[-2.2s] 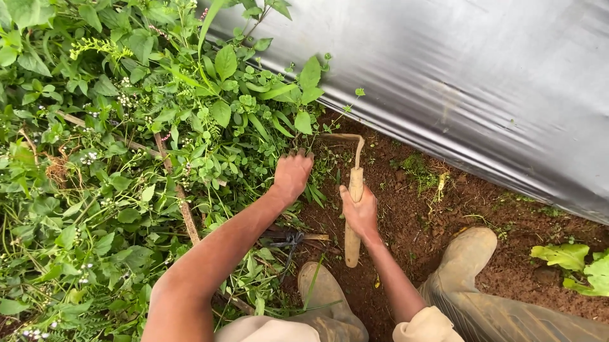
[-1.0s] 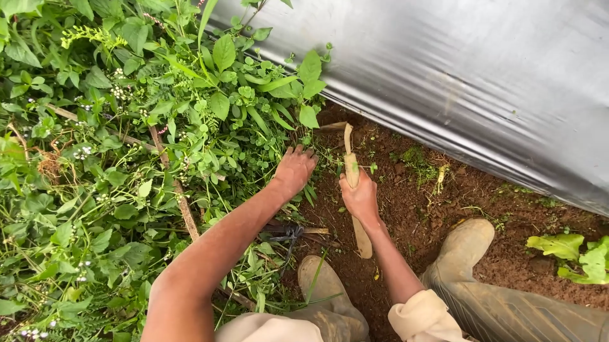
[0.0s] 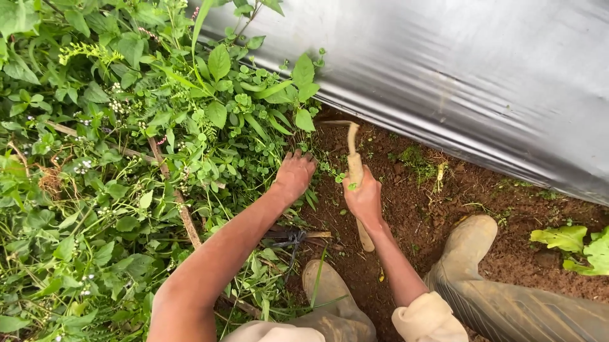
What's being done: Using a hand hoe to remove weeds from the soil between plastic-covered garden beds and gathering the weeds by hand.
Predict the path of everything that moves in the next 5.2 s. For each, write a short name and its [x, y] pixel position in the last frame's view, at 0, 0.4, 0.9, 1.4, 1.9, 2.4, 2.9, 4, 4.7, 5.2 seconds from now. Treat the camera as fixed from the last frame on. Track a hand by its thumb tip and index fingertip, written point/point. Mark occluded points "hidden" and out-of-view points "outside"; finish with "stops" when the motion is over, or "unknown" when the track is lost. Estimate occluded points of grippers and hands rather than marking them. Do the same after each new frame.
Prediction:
hand hoe with wooden handle: [356, 171] [353, 170] [359, 173] [353, 176] [359, 184] [358, 178] [347, 172] [354, 169] [361, 173] [361, 202]
left hand: [299, 175]/[313, 168] [297, 173]/[312, 166] [297, 178]/[312, 162] [299, 176]/[315, 160] [283, 187]/[293, 179] [289, 189]/[296, 183] [294, 185]/[299, 183] [293, 185]/[305, 176] [291, 187]/[303, 179] [308, 187]/[311, 152]
right hand: [346, 178]/[349, 175] [345, 178]/[347, 172] [349, 181]/[351, 179] [339, 178]/[340, 184] [344, 182]/[343, 188] [344, 182]/[347, 183] [339, 185]/[345, 181] [348, 180]/[350, 177] [348, 178]/[350, 179] [343, 201]/[346, 204]

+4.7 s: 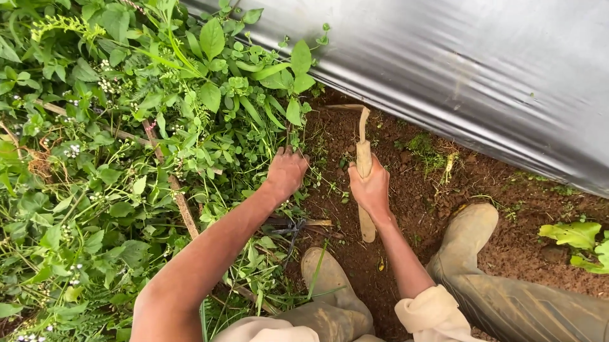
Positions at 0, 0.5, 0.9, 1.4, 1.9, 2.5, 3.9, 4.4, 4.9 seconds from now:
hand hoe with wooden handle: [364, 161] [363, 192] [350, 193] [319, 172] [326, 177] [341, 160] [322, 146] [328, 153] [319, 132]
left hand: [292, 174]/[304, 165] [308, 176]/[312, 139] [283, 174]/[289, 164] [283, 175]/[285, 167] [301, 139]/[299, 121] [278, 147]/[276, 140] [276, 144]/[269, 131] [271, 142]/[275, 141] [270, 155]/[276, 144]
right hand: [350, 167]/[353, 168] [345, 190]/[348, 193] [329, 193]/[330, 199] [309, 175]/[310, 183] [312, 180]/[314, 188] [329, 166]/[330, 170] [311, 152]/[317, 156] [319, 161]/[319, 164] [307, 141]/[308, 143]

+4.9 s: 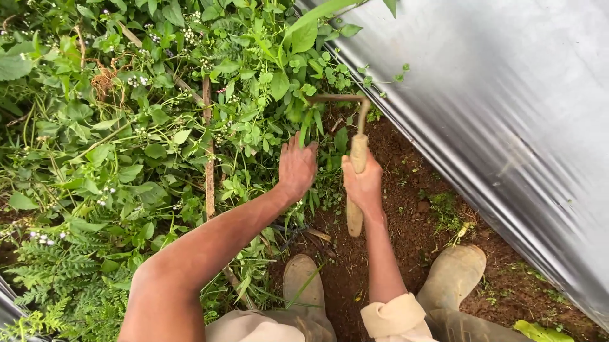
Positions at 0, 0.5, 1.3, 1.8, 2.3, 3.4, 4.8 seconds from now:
hand hoe with wooden handle: [359, 156] [377, 164] [373, 174] [367, 153] [342, 143] [337, 136] [340, 126]
left hand: [304, 157]/[313, 150] [303, 159]/[313, 154] [337, 142]/[342, 125] [302, 151]/[311, 129] [328, 152]/[328, 142] [303, 137]/[304, 144] [306, 156]/[304, 154]
right hand: [344, 159]/[344, 161] [362, 165]/[362, 173] [359, 178]/[358, 182] [351, 153]/[351, 155] [329, 144]/[332, 151] [326, 141]/[331, 146] [326, 128]/[328, 137]

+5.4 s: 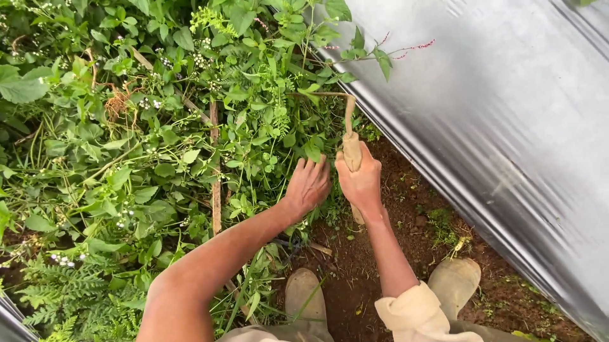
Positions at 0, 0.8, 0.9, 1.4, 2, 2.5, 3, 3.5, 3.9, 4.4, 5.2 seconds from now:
hand hoe with wooden handle: [352, 154] [332, 164] [341, 176] [338, 182] [340, 189] [343, 159] [370, 208] [365, 235] [387, 232] [354, 213] [342, 167]
bunch of leafy green weeds: hidden hidden hidden hidden hidden [306, 175] [322, 181] [341, 209] [337, 210] [309, 206] [306, 209]
left hand: [328, 181]/[322, 169] [306, 171]/[299, 179] [303, 177]/[298, 181] [300, 174]/[296, 183] [305, 191]/[302, 193] [305, 199]/[302, 202] [310, 202]/[306, 196] [349, 199]/[339, 160] [338, 224]/[326, 192] [310, 216]/[308, 216] [308, 220]/[313, 221]
right hand: [342, 155]/[342, 163] [322, 170]/[325, 173] [330, 179]/[331, 183] [330, 187]/[332, 192] [333, 196]/[335, 203] [329, 162]/[331, 171] [359, 213]/[359, 217] [354, 238]/[353, 245] [376, 229]/[374, 234] [343, 207]/[344, 217] [329, 173]/[328, 179]

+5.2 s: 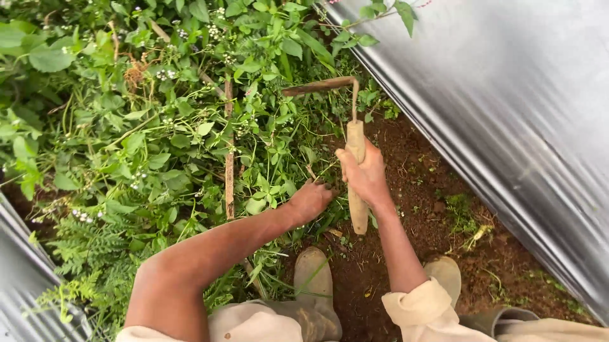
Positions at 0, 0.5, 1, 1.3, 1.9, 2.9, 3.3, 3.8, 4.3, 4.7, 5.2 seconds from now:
hand hoe with wooden handle: [356, 144] [333, 156] [348, 175] [351, 155] [366, 169] [347, 169] [341, 178] [349, 183] [347, 178] [376, 193] [345, 160]
bunch of leafy green weeds: [319, 188] [334, 194] [323, 200] [320, 198] [329, 195] [320, 202] [326, 208] [326, 208] [325, 219] [334, 205] [342, 225]
left hand: [321, 199]/[326, 201] [325, 198]/[332, 189] [343, 218]/[348, 210] [343, 218]/[347, 212] [312, 181]/[284, 176] [302, 194]/[299, 191] [312, 196]/[303, 192] [315, 196]/[306, 192] [334, 205]/[319, 195] [352, 214]/[353, 215] [340, 236]/[307, 237]
right hand: [341, 150]/[341, 156] [337, 168]/[340, 174] [347, 187]/[342, 176] [340, 160]/[341, 166] [358, 175]/[360, 182] [339, 177]/[337, 181] [337, 185]/[338, 189] [350, 194]/[345, 184] [344, 188]/[346, 190] [369, 199]/[372, 204] [342, 171]/[345, 176]

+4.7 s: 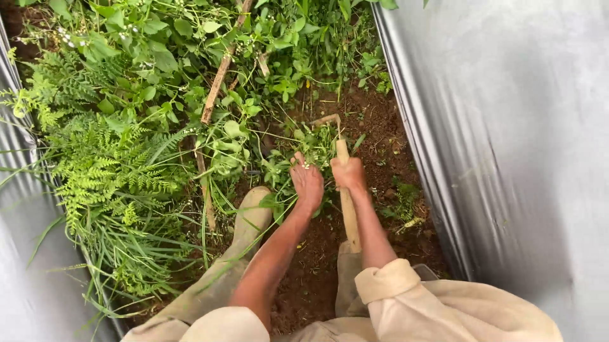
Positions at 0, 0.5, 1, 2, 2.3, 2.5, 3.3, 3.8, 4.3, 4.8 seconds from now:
hand hoe with wooden handle: [343, 160] [328, 118] [346, 172] [355, 214] [369, 160] [369, 136] [357, 207] [359, 217] [369, 156] [357, 198]
bunch of leafy green weeds: [303, 160] [298, 167] [300, 153] [322, 144] [331, 143] [325, 148] [327, 161] [330, 157] [323, 154] [328, 163]
left hand: [315, 173]/[315, 175] [292, 174]/[264, 164] [301, 161]/[279, 184] [319, 166]/[301, 141] [322, 164]/[327, 148] [316, 169]/[320, 164] [316, 192]/[305, 159] [325, 182]/[312, 162] [298, 124]/[292, 110] [314, 164]/[294, 156]
right hand: [334, 162]/[335, 169] [321, 127]/[322, 133] [340, 176]/[339, 180] [345, 213]/[348, 215] [358, 151]/[363, 156] [355, 129]/[360, 135] [348, 202]/[346, 206] [351, 213]/[353, 214] [358, 151]/[361, 159] [349, 193]/[345, 198]

